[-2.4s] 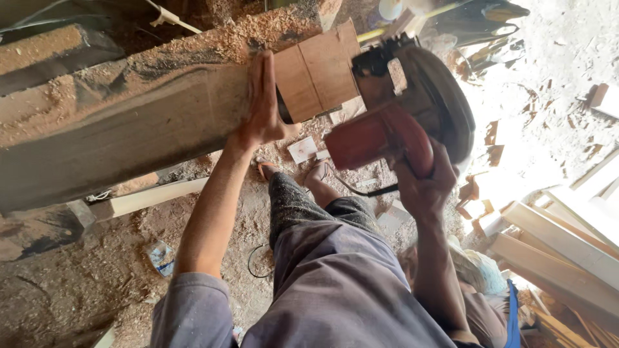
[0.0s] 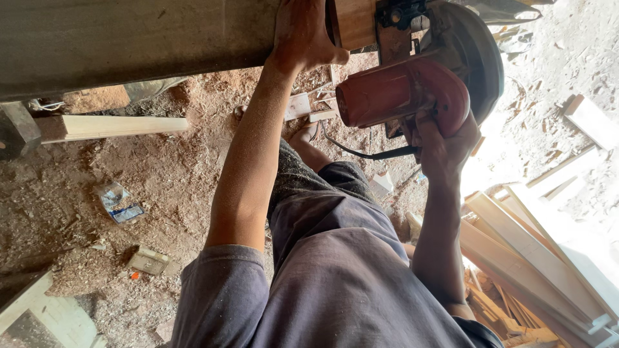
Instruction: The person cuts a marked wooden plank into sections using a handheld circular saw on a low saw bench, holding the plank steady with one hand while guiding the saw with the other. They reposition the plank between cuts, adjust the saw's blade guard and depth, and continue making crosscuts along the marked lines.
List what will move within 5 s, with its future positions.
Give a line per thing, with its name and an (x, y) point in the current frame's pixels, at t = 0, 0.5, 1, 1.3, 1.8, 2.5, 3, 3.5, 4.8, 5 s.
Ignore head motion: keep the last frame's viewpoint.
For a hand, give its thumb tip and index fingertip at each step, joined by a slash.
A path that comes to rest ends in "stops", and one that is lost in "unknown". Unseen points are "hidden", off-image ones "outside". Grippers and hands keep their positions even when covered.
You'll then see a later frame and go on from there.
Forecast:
red circular saw: (426, 82) (424, 79) (423, 75) (423, 70) (424, 61) (426, 42) (428, 29) (428, 19) outside outside
marked wooden block: (354, 23) (355, 22) (356, 22) (357, 21) (359, 22) (360, 13) (359, 2) outside outside outside
right hand: (424, 112)/(432, 96) (422, 110)/(426, 100) (424, 108)/(429, 98) (422, 104)/(428, 97) (425, 96)/(430, 89) (427, 77)/(432, 68) (430, 67)/(433, 61) (428, 58)/(435, 50) (427, 33)/(431, 28) (424, 31)/(429, 23)

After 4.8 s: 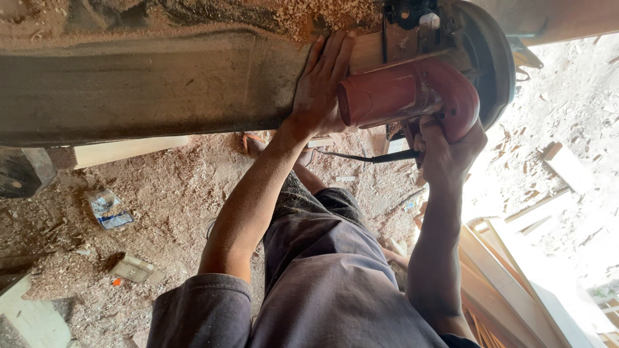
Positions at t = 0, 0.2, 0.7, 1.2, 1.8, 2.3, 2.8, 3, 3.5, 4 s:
red circular saw: (432, 79) (431, 77) (429, 60) (424, 35) (450, 87) (495, 122) (496, 132) (496, 135) (467, 144) (438, 146)
marked wooden block: (369, 52) (367, 51) (361, 40) (349, 40) (334, 39) (343, 57) (350, 45) (350, 47) (371, 39) (403, 37)
left hand: (364, 112)/(347, 37) (360, 118)/(346, 37) (346, 113)/(345, 33) (345, 86)/(350, 23) (330, 102)/(285, 37) (291, 99)/(312, 35) (314, 94)/(318, 3) (316, 95)/(307, 1) (343, 96)/outside (365, 97)/outside
right hand: (429, 115)/(434, 112) (427, 114)/(432, 108) (427, 99)/(435, 75) (422, 73)/(439, 45) (431, 123)/(465, 94) (476, 158)/(509, 131) (479, 167)/(510, 140) (477, 171)/(509, 145) (451, 175)/(479, 148) (427, 182)/(450, 153)

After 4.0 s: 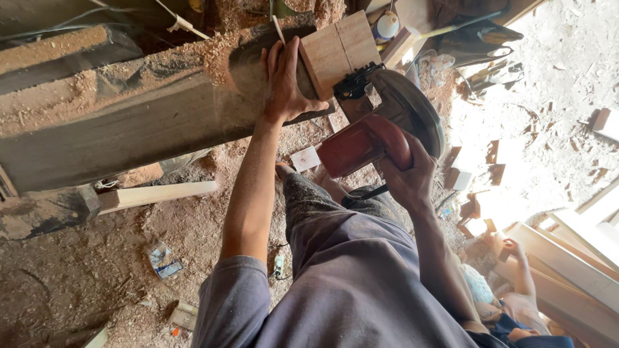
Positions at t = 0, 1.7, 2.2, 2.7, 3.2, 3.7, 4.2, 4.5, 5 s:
red circular saw: (382, 126) (373, 129) (374, 128) (375, 130) (372, 129) (367, 123) (365, 120) (363, 118) (361, 110)
marked wooden block: (339, 54) hidden hidden (340, 95) (338, 93) (342, 76) (346, 57) (344, 53) (333, 48)
right hand: (384, 159)/(395, 129) (382, 154)/(385, 138) (380, 152)/(384, 142) (381, 154)/(384, 144) (379, 154)/(381, 145) (376, 150)/(378, 142) (373, 147)/(373, 138) (371, 142)/(372, 138) (368, 136)/(370, 133)

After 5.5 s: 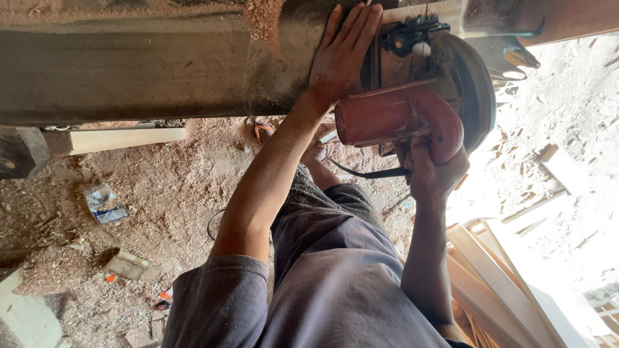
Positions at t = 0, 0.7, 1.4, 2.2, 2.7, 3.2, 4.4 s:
red circular saw: (420, 102) (423, 87) (426, 79) (430, 73) (430, 67) (428, 63) (443, 79)
marked wooden block: (404, 15) hidden hidden hidden hidden hidden (368, 35)
left hand: (372, 56)/(374, 8) (388, 68)/(374, 12) (386, 70)/(374, 17) (389, 74)/(379, 20) (391, 80)/(392, 37) (388, 81)/(381, 29) (356, 73)/outside
right hand: (419, 136)/(424, 131) (422, 126)/(428, 118) (426, 118)/(431, 111) (430, 111)/(433, 107) (429, 106)/(433, 100) (428, 102)/(431, 96) (420, 135)/(454, 109)

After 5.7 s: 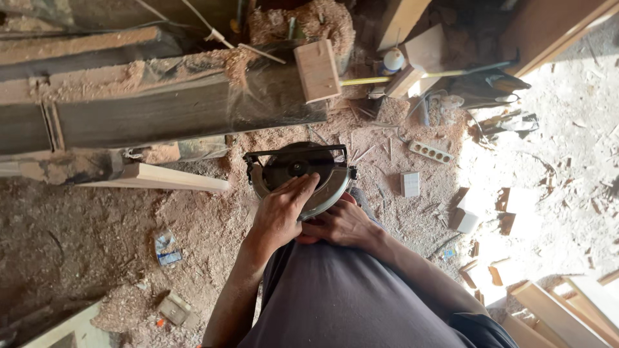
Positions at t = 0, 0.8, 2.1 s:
red circular saw: (300, 182) (203, 235) (254, 212)
left hand: (296, 209)/(314, 172) (200, 251)/(184, 229) (255, 217)/(244, 207)
right hand: (307, 237)/(298, 230) (229, 267)/(211, 258) (341, 301)/(350, 283)

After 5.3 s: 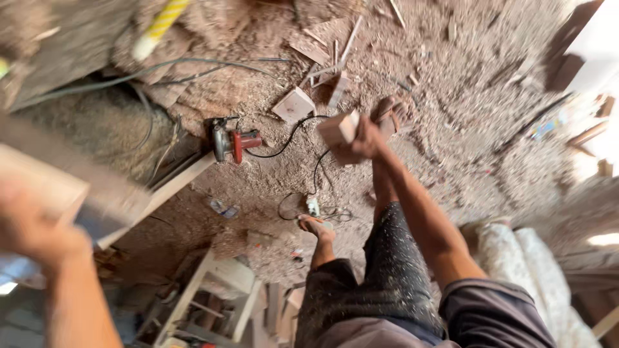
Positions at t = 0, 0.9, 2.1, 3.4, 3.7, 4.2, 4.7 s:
marked wooden block: (41, 189) (362, 196) (427, 245) (447, 226) (447, 226) hidden hidden
sawn-off wooden block: (341, 133) (424, 202) hidden hidden hidden hidden hidden
left hand: (34, 186)/outside (339, 315)/(308, 255) (380, 295)/(390, 292) (395, 262)/(412, 254) (394, 241)/(395, 232) (374, 257)/(372, 249) (317, 255)/(308, 247)
right hand: (330, 136)/(342, 110) (395, 259)/(393, 230) (329, 261)/(328, 239) (336, 244)/(333, 223) (338, 201)/(340, 181) (371, 175)/(378, 162) (253, 230)/(271, 222)

